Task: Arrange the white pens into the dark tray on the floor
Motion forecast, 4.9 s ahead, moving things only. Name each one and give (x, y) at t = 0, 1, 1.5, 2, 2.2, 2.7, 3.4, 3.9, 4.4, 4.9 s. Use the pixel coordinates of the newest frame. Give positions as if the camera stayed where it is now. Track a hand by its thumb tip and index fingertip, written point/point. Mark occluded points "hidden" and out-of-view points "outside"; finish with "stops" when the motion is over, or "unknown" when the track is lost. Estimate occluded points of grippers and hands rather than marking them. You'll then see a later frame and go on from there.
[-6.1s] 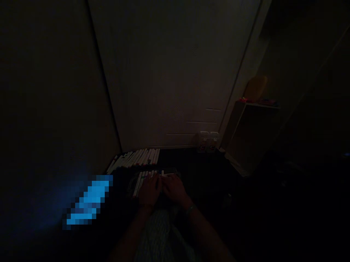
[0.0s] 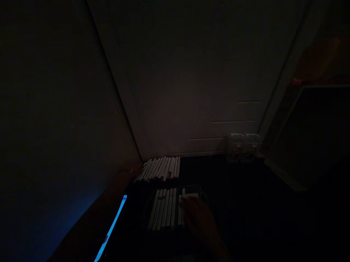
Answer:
white pen with reddish tip: hidden hidden hidden (180, 219) (172, 234) (174, 239) (175, 231) (167, 228) (158, 246) (174, 230)
right hand: (189, 215)/(180, 203) (188, 215)/(180, 204) (189, 216)/(181, 204) (190, 211)/(182, 203) (191, 209)/(184, 203) (194, 207)/(189, 203) (197, 204)/(193, 200) (177, 207)/(176, 200) (180, 210)/(180, 216) (198, 202)/(193, 198)

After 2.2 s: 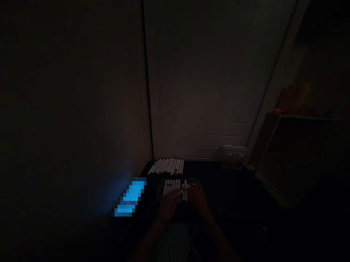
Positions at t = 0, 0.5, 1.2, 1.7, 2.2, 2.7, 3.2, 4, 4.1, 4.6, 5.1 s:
white pen with reddish tip: (182, 191) (183, 193) (183, 190) (181, 183) (177, 190) (183, 188) stops
left hand: (179, 194)/(182, 189) (180, 196)/(182, 193) (175, 192)/(178, 189) (177, 194)/(179, 189) (175, 191)/(174, 184) (175, 190)/(176, 188) (173, 191)/(175, 187) stops
right hand: (190, 194)/(186, 189) (193, 192)/(189, 189) (195, 190)/(192, 188) (182, 187)/(181, 184) (184, 189)/(183, 195) (196, 188)/(193, 186) stops

